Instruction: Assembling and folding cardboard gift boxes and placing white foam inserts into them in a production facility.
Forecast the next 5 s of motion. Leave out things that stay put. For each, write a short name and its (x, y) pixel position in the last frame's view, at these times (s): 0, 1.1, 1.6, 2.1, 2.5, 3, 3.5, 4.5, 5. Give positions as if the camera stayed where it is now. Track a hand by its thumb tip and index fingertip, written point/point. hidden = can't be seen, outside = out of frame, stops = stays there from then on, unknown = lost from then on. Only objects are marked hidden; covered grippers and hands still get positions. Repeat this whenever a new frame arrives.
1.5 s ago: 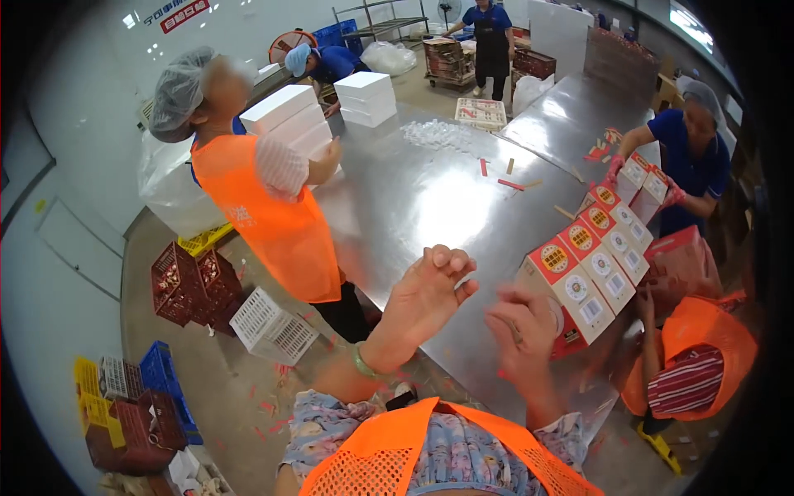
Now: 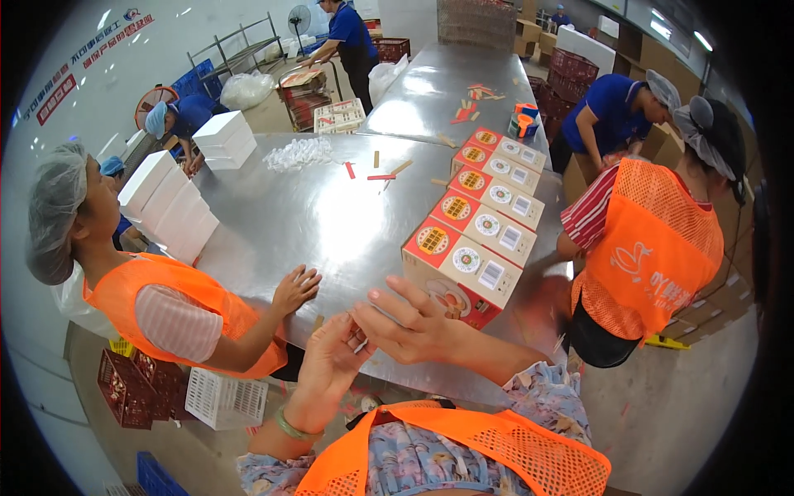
row of assembled red and beige gift boxes: (478, 229) (478, 229) (478, 229) (478, 229) (478, 229) (478, 229) (478, 229) (489, 216) (496, 213)
left hand: (344, 314)/(354, 315) (370, 349)/(375, 354) (293, 300)/(304, 305) (315, 321)/(325, 327) (335, 338)/(343, 345) (377, 337)/(382, 344) (375, 294)/(360, 285) (444, 205)/(460, 216) (465, 203)/(480, 209)
right hand: (373, 327)/(366, 313) (388, 346)/(374, 338) (363, 390)/(367, 384) (343, 322)/(335, 313) (366, 347)/(357, 337) (399, 346)/(403, 338) (446, 360)/(469, 327) (460, 338)/(471, 327) (480, 315)/(491, 301)

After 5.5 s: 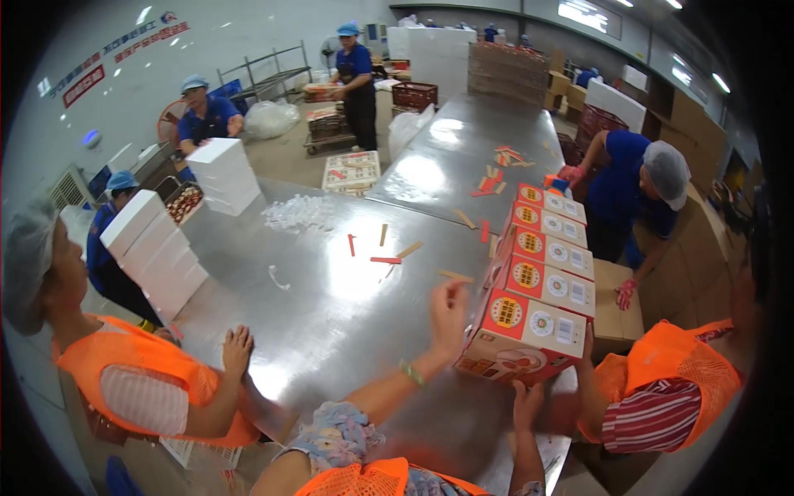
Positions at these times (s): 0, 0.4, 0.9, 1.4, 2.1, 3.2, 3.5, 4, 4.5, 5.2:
left hand: (474, 298)/(470, 288) outside (396, 474)/(412, 478) unknown
right hand: (515, 381)/(530, 371) (516, 378)/(527, 363) (518, 412)/(516, 388) (491, 428)/(485, 413) (460, 436)/(461, 413) (471, 440)/(478, 426) (444, 423)/(453, 408) (414, 416)/(417, 402) (411, 416)/(412, 403) (419, 418)/(421, 404)

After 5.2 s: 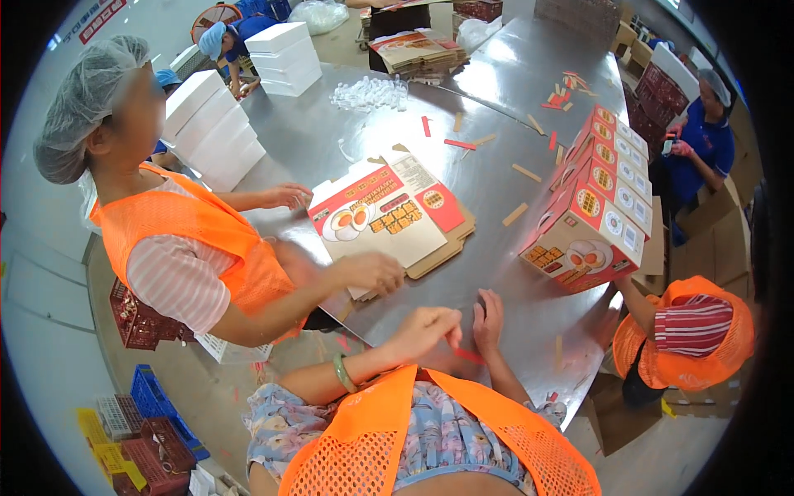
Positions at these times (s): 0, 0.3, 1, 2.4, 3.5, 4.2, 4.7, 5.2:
printed cardboard gift box blank: (387, 217) (387, 217) (387, 217) (469, 292) (502, 349) (502, 349) (502, 349) (496, 352)
flat printed gift box blanks: (391, 223) (391, 223) (391, 223) (466, 297) (506, 356) stops
clear plastic box handle: hidden hidden hidden (411, 336) (454, 334) (465, 332) (483, 327) (503, 309)
left hand: (461, 324)/(459, 342) (419, 303)/(417, 295) (310, 308)/(307, 305) (406, 353)/(408, 360) (448, 328)/(448, 333) (468, 321)/(464, 328) (484, 316)/(479, 326) (490, 297)/(486, 284)
right hand: (476, 307)/(480, 293) (469, 301)/(472, 289) (472, 289)/(476, 275) (492, 219)/(487, 176) (460, 346)/(464, 333) (470, 336)/(467, 321) (489, 330)/(488, 334) (509, 311)/(510, 314)

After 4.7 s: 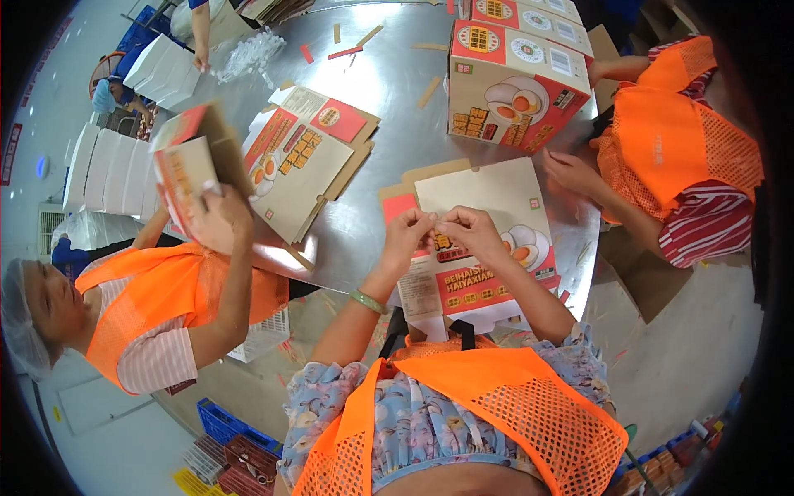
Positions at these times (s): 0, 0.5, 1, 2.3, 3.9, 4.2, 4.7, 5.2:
printed cardboard gift box blank: (471, 242) (472, 246) (459, 246) (447, 243) (459, 242) (465, 245) (471, 236) (450, 250)
clear plastic box handle: (435, 226) (460, 196) (447, 183) (451, 195) (465, 166) (468, 192) (466, 185) (478, 216)
left hand: (431, 213)/(431, 226) (439, 189)/(430, 176) (438, 184)/(435, 179) (425, 203)/(434, 179) (466, 179)/(438, 165) (421, 185)/(406, 163) (390, 237)/(385, 243) (346, 179)/(356, 129)
right hand: (441, 226)/(444, 231) (467, 196)/(471, 198) (458, 195)/(463, 198) (474, 193)/(473, 187) (482, 149)/(482, 144) (518, 159)/(518, 159) (527, 161)/(526, 149) (561, 150)/(554, 148)

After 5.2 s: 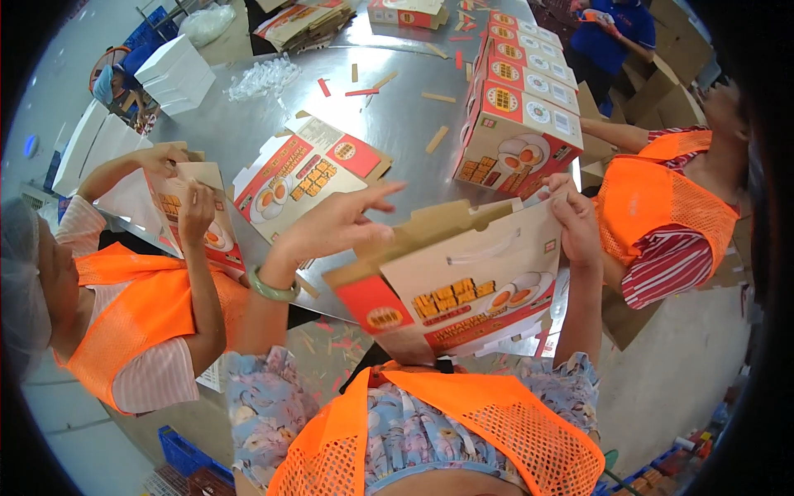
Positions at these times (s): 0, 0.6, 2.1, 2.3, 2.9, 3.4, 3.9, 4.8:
printed cardboard gift box blank: (457, 283) (477, 290) (453, 265) (449, 266) (441, 263) (444, 259) (448, 237) (384, 220)
clear plastic box handle: (484, 254) (527, 256) (453, 212) (448, 218) (450, 217) (443, 210) (433, 196) hidden
left hand: (383, 216)/(393, 173) (455, 282)/(516, 315) (418, 261)/(408, 243) (420, 259)/(407, 234) (352, 235)/(352, 226) (354, 232)/(352, 227) (368, 226)/(350, 184) (303, 268)/(303, 251)
right hand: (553, 204)/(548, 202) (567, 176)/(559, 183) (536, 288)/(528, 268) (507, 293)/(514, 258) (512, 300)/(527, 263) (521, 291)/(538, 254) (494, 293)/(503, 256) (505, 254)/(498, 208)

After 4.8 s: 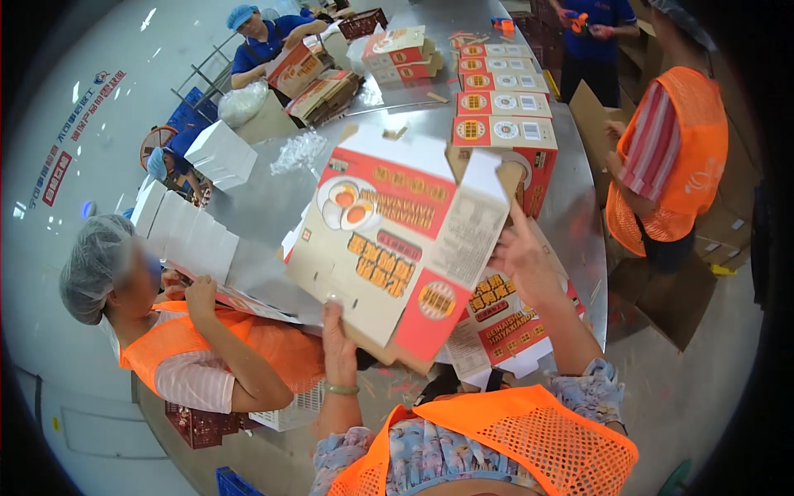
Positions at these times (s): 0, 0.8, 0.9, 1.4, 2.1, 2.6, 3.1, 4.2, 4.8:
printed cardboard gift box blank: (397, 242) (471, 252) (477, 255) (456, 253) (458, 328) (409, 277) (453, 281) (450, 305) (454, 309)
left hand: (337, 300)/(339, 288) (390, 215)/(373, 197) (389, 214)/(374, 204) (369, 222)/(373, 215) (443, 197)/(447, 181) (346, 315)/(363, 261) (373, 269)/(377, 252) (353, 298)/(362, 277) (361, 291)/(364, 262)
right hand: (500, 240)/(493, 207) (559, 281)/(587, 250) (557, 277)/(610, 249) (556, 233)/(590, 198) (455, 270)/(435, 253) (480, 241)/(482, 235) (551, 274)/(547, 254) (543, 316)/(549, 310) (544, 319)/(582, 283)

